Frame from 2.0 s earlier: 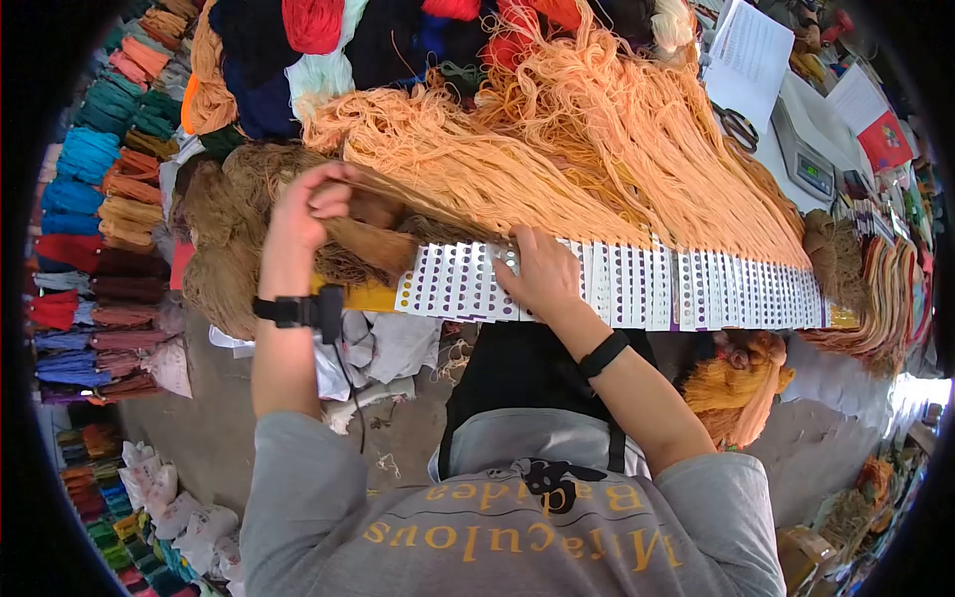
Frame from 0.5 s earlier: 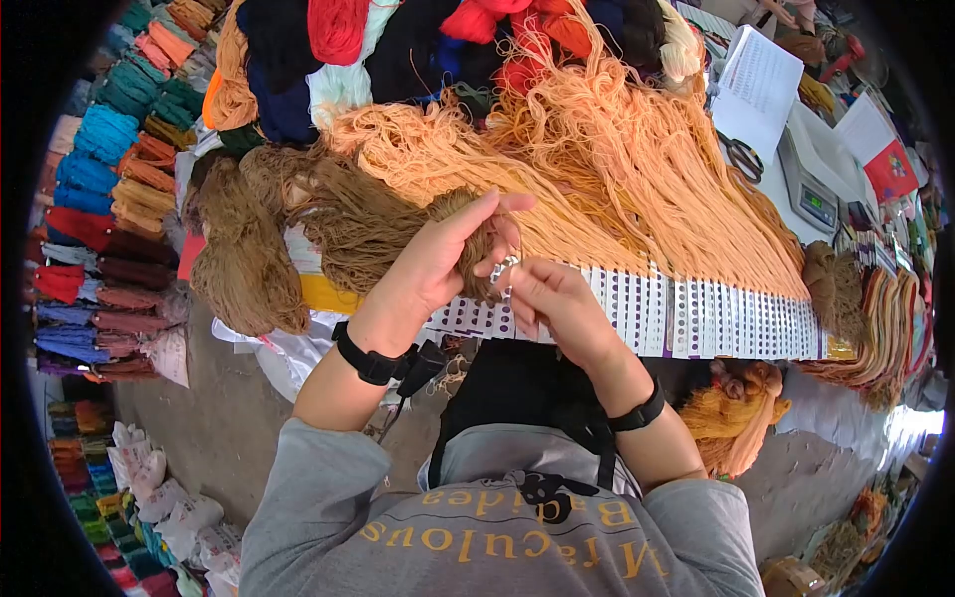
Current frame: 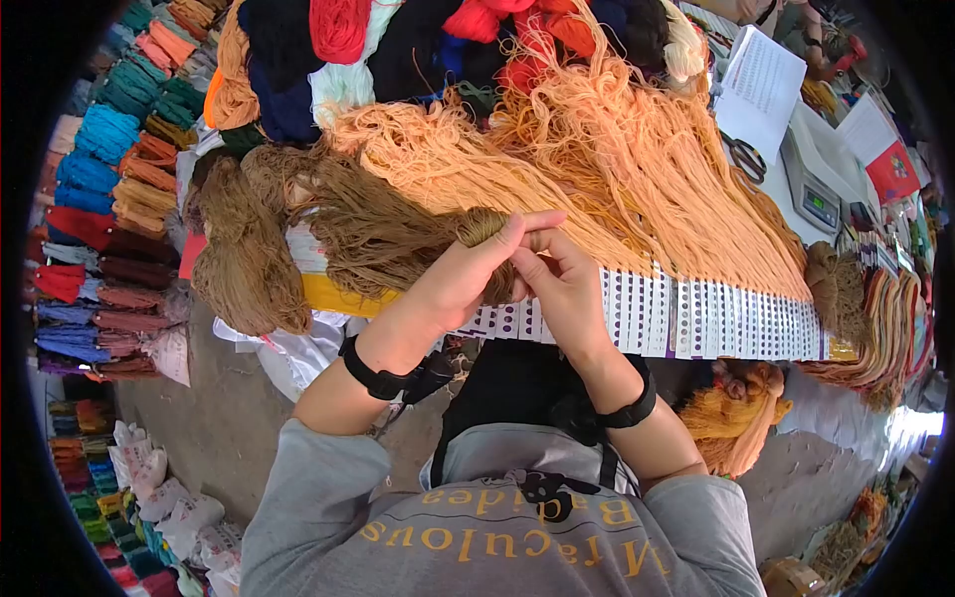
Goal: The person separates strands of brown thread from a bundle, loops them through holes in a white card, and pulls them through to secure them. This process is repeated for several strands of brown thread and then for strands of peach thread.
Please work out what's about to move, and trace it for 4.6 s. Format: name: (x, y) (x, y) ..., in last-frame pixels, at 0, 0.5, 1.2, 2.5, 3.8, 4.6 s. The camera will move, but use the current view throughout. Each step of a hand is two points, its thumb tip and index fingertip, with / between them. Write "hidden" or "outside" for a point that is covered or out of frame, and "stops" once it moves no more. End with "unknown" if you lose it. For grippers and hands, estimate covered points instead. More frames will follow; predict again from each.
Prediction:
brown thread bundle: (395, 234) (392, 232) (383, 232) (326, 239) (399, 249) (364, 211)
brown thread strand: hidden hidden (532, 241) (654, 248) (657, 305) (608, 292)
left hand: (513, 212)/(558, 226) (474, 186)/(523, 198) (465, 182)/(515, 196) (214, 197)/(222, 195) (516, 263)/(522, 264) (429, 191)/(442, 195)
right hand: (518, 254)/(516, 254) (552, 243)/(539, 255) (549, 249)/(538, 267) (857, 276)/(851, 272) (536, 267)/(544, 269) (533, 268)/(542, 267)

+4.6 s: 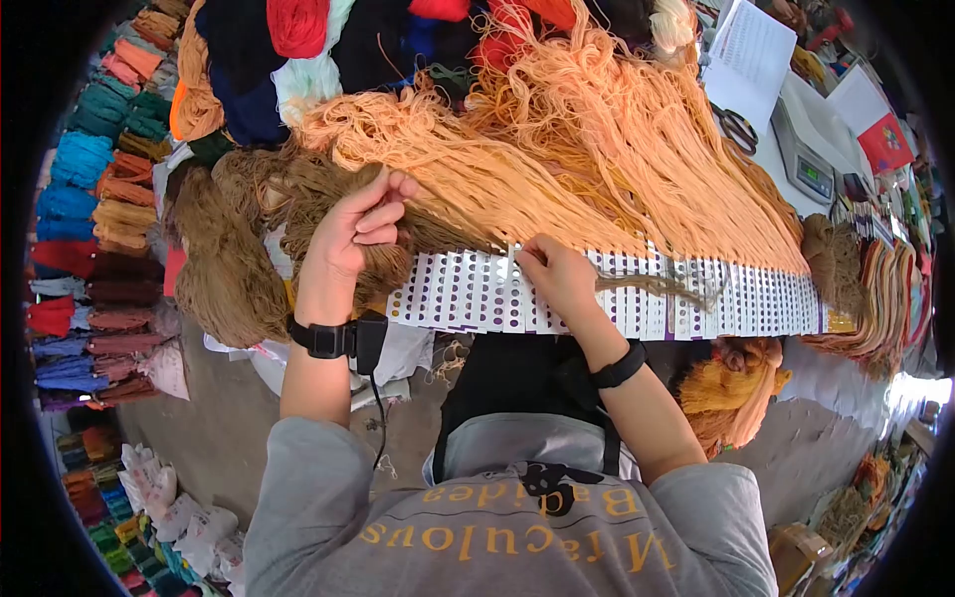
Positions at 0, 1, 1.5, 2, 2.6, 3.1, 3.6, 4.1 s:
brown thread bundle: (336, 216) (333, 216) (368, 245) (360, 244) (358, 247) (369, 248) (358, 245) (356, 244)
brown thread strand: hidden hidden hidden hidden (545, 211) (531, 224) (516, 238) (511, 242)
left hand: (403, 187)/(418, 191) (412, 184)/(433, 183) (459, 194)/(511, 207) (445, 189)/(492, 191) (442, 191)/(506, 221) (468, 201)/(531, 219) (427, 191)/(492, 202) (428, 188)/(487, 195)
right hand: (523, 257)/(531, 254) (525, 252)/(524, 253) (523, 249)/(511, 258) (538, 248)/(527, 266) (590, 214)/(570, 220) (508, 253)/(503, 254) (529, 247)/(518, 260) (523, 254)/(521, 272)

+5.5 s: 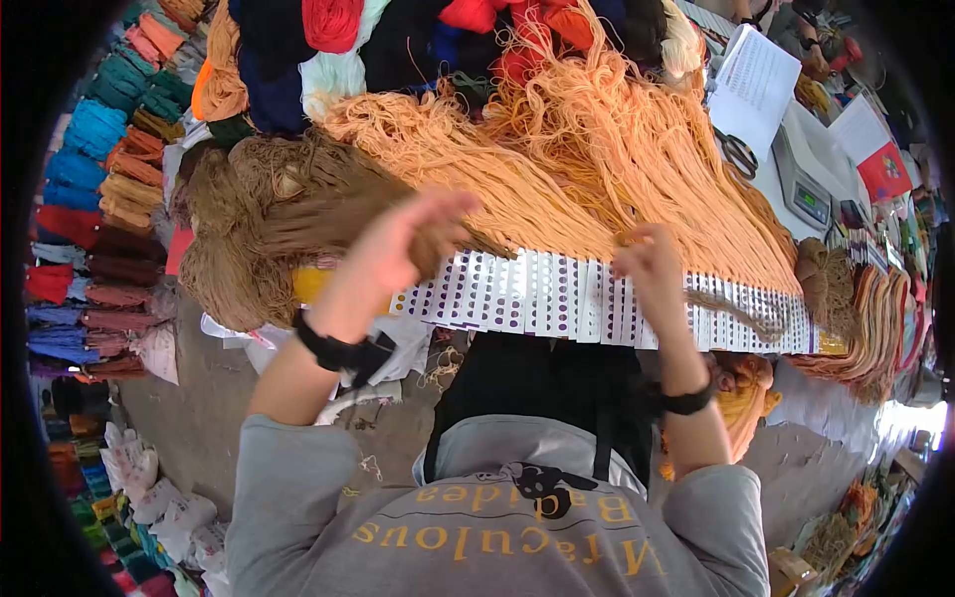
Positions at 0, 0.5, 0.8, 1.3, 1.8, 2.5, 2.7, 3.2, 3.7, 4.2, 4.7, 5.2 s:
brown thread bundle: (343, 221) (398, 235) (400, 234) (401, 234) (377, 211) (342, 190) (365, 205) (423, 214) (399, 211) (411, 215) (394, 225) (392, 226)
brown thread strand: (701, 298) (658, 294) (659, 292) (648, 296) (613, 289) (415, 184) hidden hidden hidden hidden hidden hidden
left hand: (434, 189)/(462, 193) (538, 278)/(534, 268) (528, 271)/(531, 264) (505, 242)/(504, 255) (493, 210)/(506, 214) (300, 101)/(311, 106) (367, 117)/(381, 122) (525, 189)/(569, 213) (478, 181)/(522, 186) (512, 190)/(544, 201) (492, 200)/(528, 218) (493, 197)/(530, 216)
right hand: (626, 251)/(626, 242) (551, 254)/(548, 260) (547, 259)/(552, 260) (541, 263)/(553, 254) (548, 262)/(554, 254) (528, 275)/(546, 259) (533, 271)/(547, 259) (553, 245)/(545, 249) (561, 241)/(549, 262) (574, 243)/(555, 259) (570, 255)/(555, 274) (573, 261)/(558, 278)

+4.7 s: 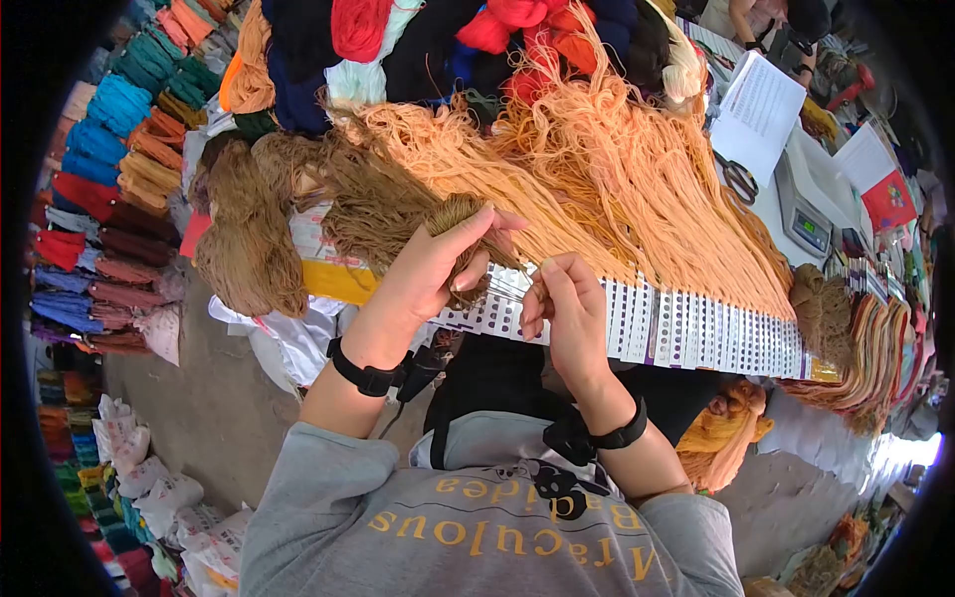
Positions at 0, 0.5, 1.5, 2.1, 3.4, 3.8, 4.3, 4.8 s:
brown thread bundle: (398, 224) (396, 225) (395, 232) (400, 224) (288, 212) (402, 237) (416, 235) (415, 236)
brown thread strand: hidden hidden hidden (530, 240) (730, 316) (667, 319) (662, 317) (643, 315)
left hand: (484, 208)/(516, 226) (486, 205)/(519, 224) (504, 219)/(550, 242) (491, 199)/(539, 223) (154, 133)/(165, 116) (501, 247)/(520, 260) (538, 270)/(542, 272) (524, 255)/(523, 262)
right hand: (552, 262)/(538, 278) (554, 267)/(540, 282) (508, 262)/(503, 259) (544, 252)/(527, 253) (887, 333)/(883, 335) (562, 281)/(561, 278) (553, 272)/(555, 276) (545, 276)/(558, 272)

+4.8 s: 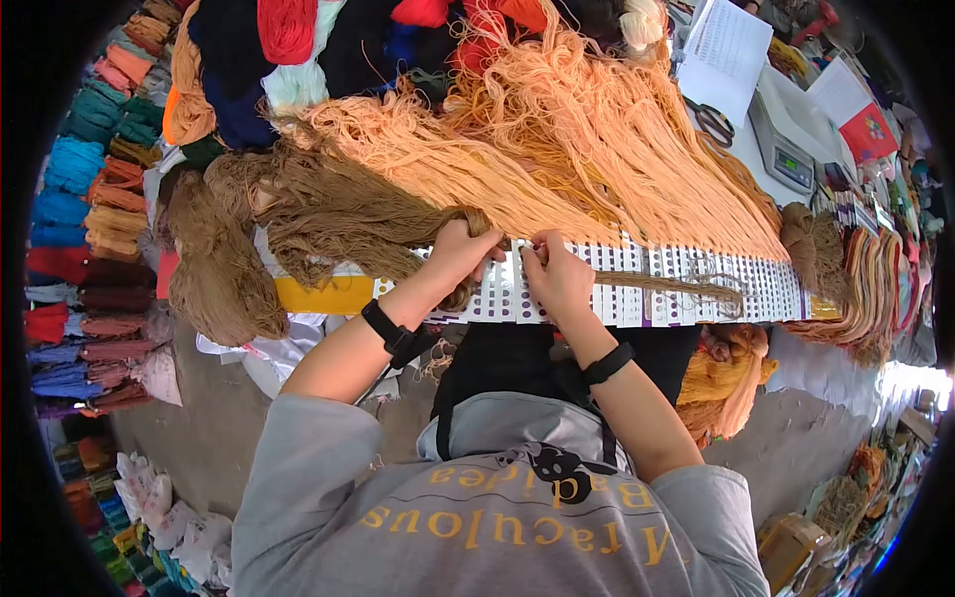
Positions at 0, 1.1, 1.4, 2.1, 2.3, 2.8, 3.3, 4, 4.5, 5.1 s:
brown thread bundle: (380, 234) (331, 198) (375, 219) (379, 213) stops
brown thread strand: (634, 279) (401, 185) hidden hidden hidden hidden hidden hidden hidden hidden
left hand: (498, 234)/(499, 242) (307, 137)/(309, 147) (504, 212)/(527, 220) (471, 168)/(516, 172) (478, 168)/(524, 173) (477, 169)/(527, 173) (486, 171)/(533, 175) (486, 171)/(536, 174) (489, 171)/(536, 174) (487, 166)/(525, 176)
right hand: (525, 253)/(537, 245) (515, 269)/(531, 249) (513, 253)/(516, 240) (555, 229)/(544, 251) (560, 229)/(548, 251) (562, 231)/(549, 250) (558, 236)/(544, 254) (568, 235)/(551, 256) (570, 232)/(553, 255) (577, 234)/(554, 259)

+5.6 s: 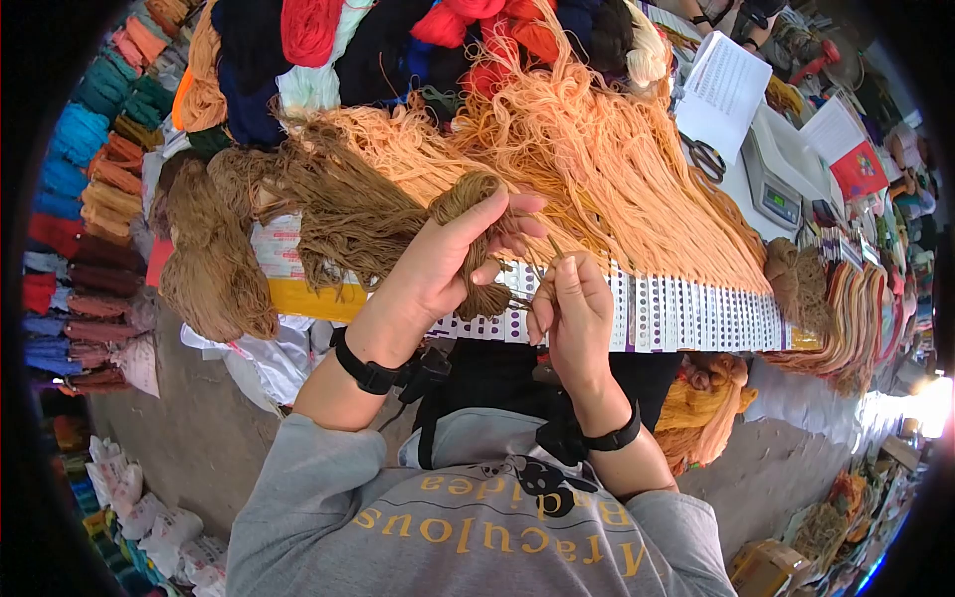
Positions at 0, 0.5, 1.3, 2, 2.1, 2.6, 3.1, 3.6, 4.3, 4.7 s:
brown thread bundle: (392, 227) (393, 228) (390, 228) (282, 218) (271, 209) (216, 213) (366, 244) (385, 250) (383, 239) (376, 233)
brown thread strand: (543, 257) (538, 257) (524, 265) (611, 216) (609, 184) (710, 282) (676, 300) (662, 300) (647, 297) (638, 298)
left hand: (500, 190)/(534, 203) (497, 188)/(531, 200) (489, 182)/(524, 203) (137, 176)/(148, 159) (122, 156)/(143, 125) (94, 167)/(93, 153) (464, 226)/(485, 234) (531, 288)/(524, 279) (503, 254)/(501, 261) (489, 224)/(491, 233)
right hand: (572, 256)/(549, 278) (557, 261)/(540, 276) (528, 282)/(520, 293) (863, 296)/(859, 292) (880, 289)/(877, 284) (911, 274)/(908, 266) (574, 270)/(570, 263) (544, 268)/(544, 272) (539, 272)/(548, 265) (535, 273)/(544, 265)

